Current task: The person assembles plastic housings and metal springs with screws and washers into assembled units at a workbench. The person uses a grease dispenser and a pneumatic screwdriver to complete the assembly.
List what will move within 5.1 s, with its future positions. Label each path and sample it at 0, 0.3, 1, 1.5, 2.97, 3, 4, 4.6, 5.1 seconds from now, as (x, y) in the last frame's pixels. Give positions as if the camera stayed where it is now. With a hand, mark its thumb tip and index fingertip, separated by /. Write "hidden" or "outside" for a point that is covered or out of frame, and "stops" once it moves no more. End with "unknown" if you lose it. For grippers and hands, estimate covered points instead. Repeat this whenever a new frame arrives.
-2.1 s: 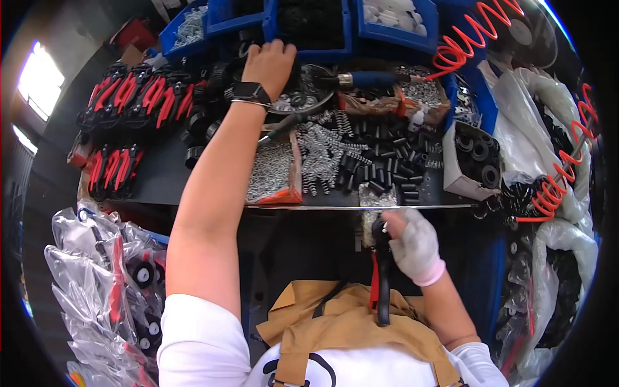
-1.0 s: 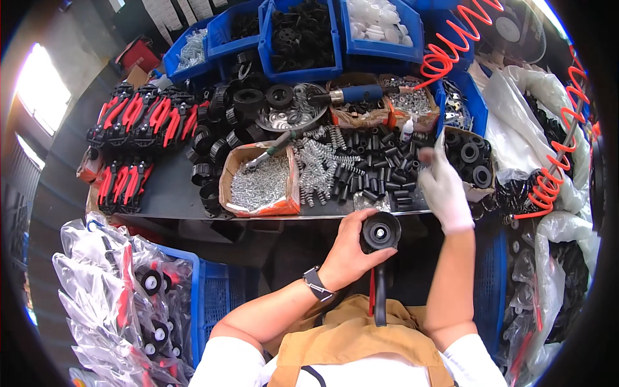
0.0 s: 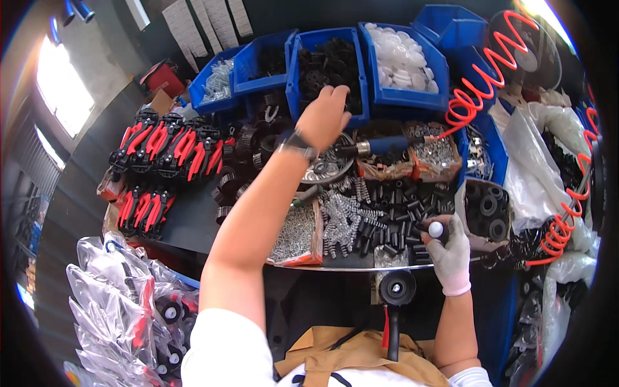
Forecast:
black plastic hub insert with holes: hidden (386, 274) (380, 290) hidden hidden hidden hidden hidden hidden
small white grease bottle: (435, 229) (419, 259) (414, 280) (405, 289) hidden hidden (427, 183) stops
blue pneumatic screwdriver: (379, 146) (379, 146) (379, 146) (379, 146) (377, 147) (378, 147) (463, 305) (467, 332) (467, 324)
left hand: (348, 116)/(346, 95) (383, 290)/(383, 260) (384, 304)/(375, 273) (375, 281)/(379, 274) (395, 297)/(407, 274) (396, 297)/(408, 274) (404, 294)/(406, 277) (407, 282)/(412, 278) (404, 285)/(408, 283)
right hand: (427, 240)/(433, 225) (427, 257)/(427, 245) (427, 275)/(424, 271) (418, 282)/(416, 281) (400, 156)/(414, 148) (390, 149)/(405, 143) (475, 313)/(483, 284) (473, 343)/(481, 319) (471, 339)/(478, 314)

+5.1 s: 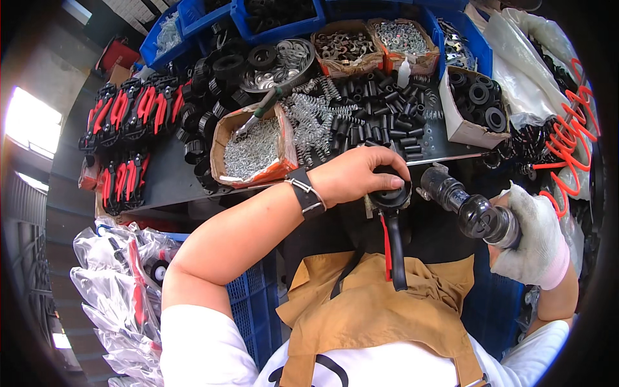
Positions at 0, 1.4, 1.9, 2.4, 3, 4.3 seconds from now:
blue pneumatic screwdriver: (490, 223) (490, 219) (492, 221) (482, 214) (446, 225) (427, 180)
left hand: (399, 187)/(404, 184) (397, 194)/(400, 187) (397, 181)/(396, 175) (401, 175)/(398, 173) (399, 218)/(403, 178) (419, 208)/(379, 172)
right hand: (493, 250)/(498, 215) (486, 248)/(492, 216) (489, 248)/(493, 218) (479, 240)/(483, 213) (449, 245)/(456, 220) (461, 223)/(466, 192)

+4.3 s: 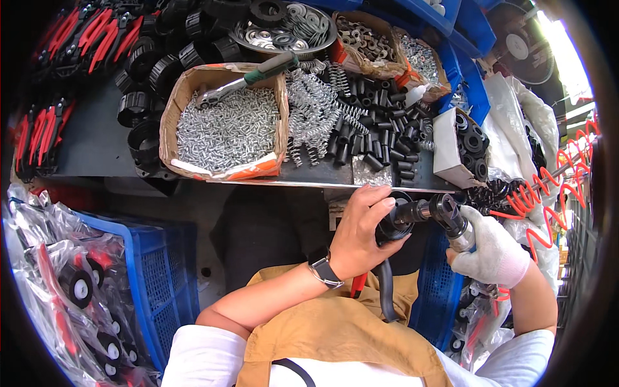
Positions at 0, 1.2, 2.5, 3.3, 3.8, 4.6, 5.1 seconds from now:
black round ribbed plastic housing: (393, 218) (396, 216) (393, 215) (395, 213) (395, 213) (386, 173) (334, 145)
blue pneumatic screwdriver: (457, 227) (454, 229) (447, 230) (463, 224) (468, 221) (462, 181) (382, 42)
left hand: (401, 234)/(392, 199) (404, 232)/(395, 198) (411, 237)/(388, 204) (404, 235)/(389, 204) (396, 239)/(389, 200) (373, 174)/(373, 150) (281, 134)/(345, 125)
right hand: (454, 261)/(459, 233) (446, 259)/(451, 235) (443, 254)/(447, 229) (451, 256)/(450, 221) (453, 243)/(470, 209) (456, 202)/(481, 179) (387, 61)/(372, 25)

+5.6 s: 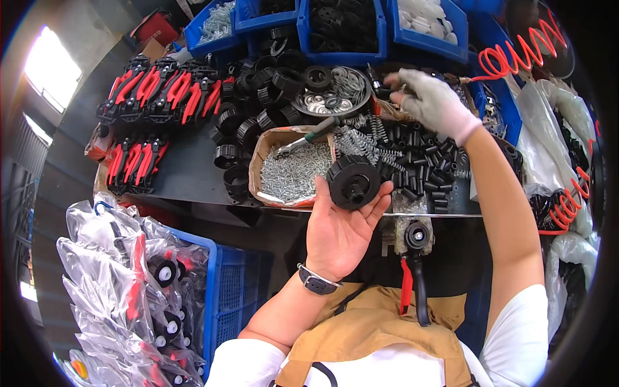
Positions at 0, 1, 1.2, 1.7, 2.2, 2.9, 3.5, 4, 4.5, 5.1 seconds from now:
black round ribbed plastic housing: (353, 183) (370, 202) (344, 213) (254, 276) (254, 283) (336, 232) (382, 206) (351, 224) (423, 232) (420, 233)
blue pneumatic screwdriver: (399, 89) (418, 85) stops
left hand: (313, 179)/(360, 168) (327, 194)/(381, 190) (305, 205)/(351, 197) (240, 275)/(255, 271) (241, 282)/(254, 279) (302, 235)/(336, 218) (368, 211)/(367, 191) (331, 230)/(335, 207) (426, 258)/(409, 212) (259, 299)/(258, 294)
right hand: (397, 96)/(392, 79) (410, 192)/(406, 181) (411, 210)/(405, 191) (431, 233)/(432, 227) (429, 237)/(432, 230) (431, 227)/(428, 223) (441, 230)/(435, 233) (461, 246)/(460, 248) (456, 245)/(455, 249) (475, 250)/(475, 245)

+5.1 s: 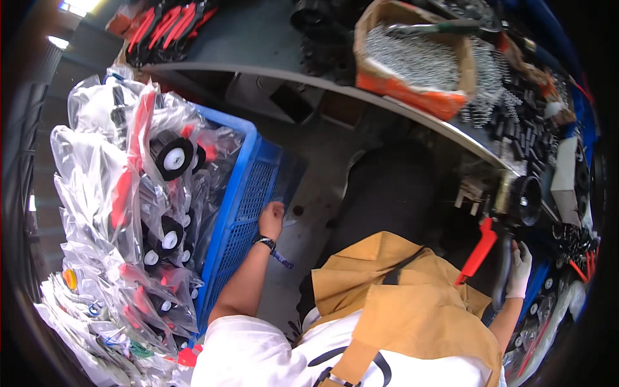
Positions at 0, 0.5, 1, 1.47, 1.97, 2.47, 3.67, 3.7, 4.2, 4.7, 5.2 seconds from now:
black round ribbed plastic housing: (524, 200) (524, 200) (524, 200) (524, 200) (524, 200) (524, 200) (516, 208) stops
black plastic hub insert with holes: hidden (333, 228) (336, 226) (335, 215) (362, 178) (522, 195) hidden hidden hidden (513, 203) hidden
blue pneumatic screwdriver: (541, 55) (541, 55) (541, 55) (541, 55) (541, 55) (541, 55) (535, 50) (539, 51) hidden (558, 268) (549, 240)
left hand: (282, 211)/(282, 206) (305, 220)/(291, 210) (333, 231)/(337, 221) (335, 219)/(337, 213) (351, 196)/(357, 153) (515, 211)/(538, 189) (522, 204)/(524, 198) (523, 206)/(525, 200) (518, 202)/(524, 190) (507, 236)/(524, 189) (506, 233)/(522, 189)
right hand: (518, 246)/(517, 241) (527, 263)/(529, 255) (533, 270)/(534, 260) (523, 265)/(528, 256) (508, 240)/(506, 238) (503, 236)/(500, 244) (531, 60)/(524, 42) (535, 60)/(528, 43) (561, 303)/(581, 261) (537, 287)/(548, 264) (534, 266)/(546, 236)

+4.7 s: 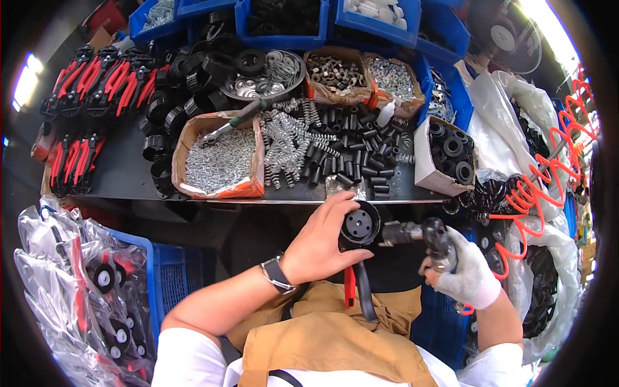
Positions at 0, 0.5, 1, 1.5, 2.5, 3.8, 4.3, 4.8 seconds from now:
blue pneumatic screwdriver: (441, 251) (413, 237) (412, 235) (415, 240) (408, 237) (340, 67) (335, 63) (335, 63)
left hand: (365, 254)/(360, 209) (372, 248)/(358, 211) (385, 243)/(349, 215) (385, 243)/(347, 214) (384, 238)/(354, 211) (360, 255)/(402, 210) (363, 253)/(377, 189) (368, 235)/(356, 198)
right hand: (429, 276)/(434, 250) (413, 262)/(414, 231) (411, 260)/(416, 231) (413, 261)/(420, 235) (396, 267)/(416, 232) (330, 79)/(318, 60) (398, 180)/(389, 148) (319, 235)/(319, 233)

